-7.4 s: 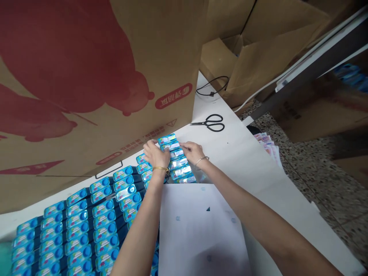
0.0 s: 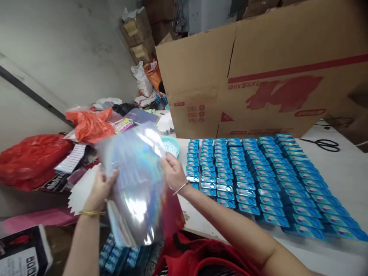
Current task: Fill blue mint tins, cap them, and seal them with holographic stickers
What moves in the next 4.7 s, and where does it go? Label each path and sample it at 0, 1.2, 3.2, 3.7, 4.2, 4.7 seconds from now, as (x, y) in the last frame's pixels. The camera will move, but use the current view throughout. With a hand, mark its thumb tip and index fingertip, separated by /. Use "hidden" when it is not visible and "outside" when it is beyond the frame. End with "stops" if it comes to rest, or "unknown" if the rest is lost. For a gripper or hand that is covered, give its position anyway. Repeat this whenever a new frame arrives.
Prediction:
holographic sticker sheet: (137, 188) (158, 153) (169, 154) (268, 172) (288, 194) (265, 178)
pale holographic sheet: (124, 157) hidden (150, 163) stops
left hand: (117, 170)/(108, 166) (131, 159)/(137, 159) unknown
right hand: (161, 158)/(155, 156) (177, 145)/(179, 147) (170, 131)/(171, 132) (290, 142)/(279, 143) (330, 155)/(314, 158) (270, 150)/(271, 156)

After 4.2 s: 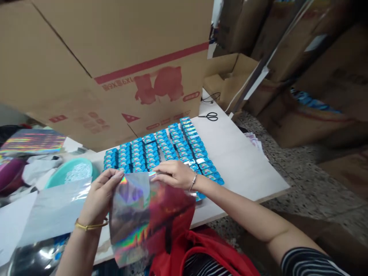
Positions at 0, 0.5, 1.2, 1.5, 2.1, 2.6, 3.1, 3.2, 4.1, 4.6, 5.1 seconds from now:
holographic sticker sheet: (149, 217) (160, 187) (178, 177) (179, 169) (178, 169) (178, 165) (178, 165) (178, 165) (178, 165) (178, 169) (177, 171)
holographic sticker strip: hidden hidden hidden hidden hidden (189, 136) (199, 131) (199, 131) (198, 134) stops
left hand: (125, 172)/(120, 179) (155, 161)/(155, 162) (176, 145)/(175, 150) (179, 140)/(178, 140) (185, 144)/(186, 144) (183, 137)/(181, 141) (194, 135)/(194, 137) (195, 135)/(195, 137) (193, 136)/(190, 136) (182, 140)/(182, 140) (183, 144)/(184, 143)
right hand: (154, 178)/(154, 178) (157, 160)/(162, 163) (182, 143)/(186, 148) (182, 134)/(187, 141) (182, 134)/(187, 142) (196, 130)/(190, 138) (204, 131)/(205, 135) (204, 131)/(206, 135) (204, 136)/(201, 138) (185, 139)/(184, 140) (186, 139)/(185, 141)

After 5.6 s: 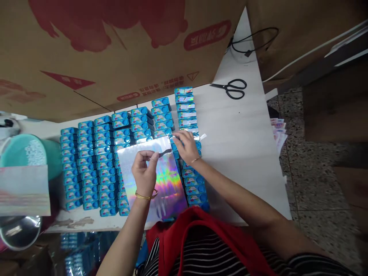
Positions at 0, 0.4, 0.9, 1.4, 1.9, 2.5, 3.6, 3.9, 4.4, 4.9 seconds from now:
holographic sticker strip: (164, 153) (191, 156) (197, 144) (193, 144) stops
holographic sticker strip: hidden hidden hidden hidden hidden (161, 162) (196, 153) (194, 155) stops
left hand: (157, 154)/(155, 156) (185, 154)/(181, 157) (191, 143)/(189, 146) (192, 143)/(181, 138) (156, 141)/(159, 138) (159, 163)/(158, 165) (191, 153)/(184, 149) (191, 153)/(182, 148) (152, 142)/(154, 137) (155, 145)/(154, 138)
right hand: (174, 138)/(171, 137) (198, 155)/(199, 163) (206, 142)/(206, 147) (204, 149)/(199, 144) (166, 151)/(162, 140) (167, 151)/(163, 141) (206, 152)/(204, 151) (205, 159)/(200, 155) (160, 150)/(157, 140) (160, 150)/(157, 139)

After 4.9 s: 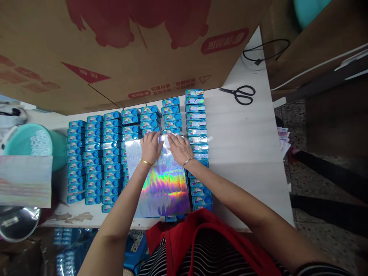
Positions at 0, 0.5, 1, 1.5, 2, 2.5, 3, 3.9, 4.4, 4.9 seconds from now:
holographic sticker sheet: (158, 176) (160, 180) (159, 183) (159, 179) (159, 179) (159, 179) (160, 179) (158, 181) stops
holographic sticker strip: hidden hidden (164, 169) (206, 174) (204, 162) (202, 165) stops
holographic sticker strip: hidden hidden hidden hidden hidden hidden hidden hidden (158, 173) (203, 183)
left hand: (163, 142)/(163, 136) (163, 144)/(166, 142) (158, 172)/(155, 174) (198, 173)/(194, 175) (199, 162)/(196, 161) (187, 157)/(184, 154) (159, 144)/(161, 140) (157, 145)/(159, 144) (154, 174)/(150, 177) (194, 180)/(190, 181)
right hand: (168, 147)/(166, 137) (167, 138)/(168, 141) (171, 145)/(169, 142) (215, 172)/(215, 179) (213, 161)/(212, 163) (210, 164)/(208, 155) (166, 147)/(164, 138) (161, 140)/(163, 144) (163, 147)/(163, 141) (210, 179)/(210, 186)

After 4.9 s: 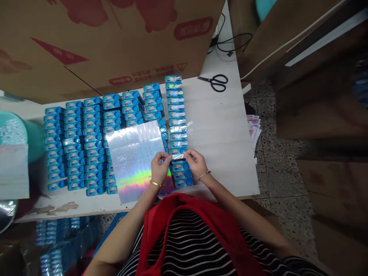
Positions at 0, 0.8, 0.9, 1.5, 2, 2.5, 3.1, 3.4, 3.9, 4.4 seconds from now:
holographic sticker strip: hidden hidden hidden hidden hidden (158, 162) (186, 160) (186, 158) (183, 158) hidden
left hand: (171, 155)/(168, 157) (177, 150)/(169, 145) (177, 150)/(170, 146) (130, 131)/(132, 128) (132, 141)/(133, 139) (154, 163)/(150, 166) (180, 161)/(178, 163) (180, 158)/(179, 160) (178, 158)/(173, 154) (122, 135)/(121, 131)
right hand: (183, 153)/(184, 159) (190, 153)/(186, 150) (189, 154)/(185, 153) (139, 135)/(136, 128) (139, 135)/(137, 128) (163, 163)/(164, 162) (193, 160)/(193, 165) (193, 157)/(193, 161) (193, 161)/(188, 160) (132, 134)/(130, 127)

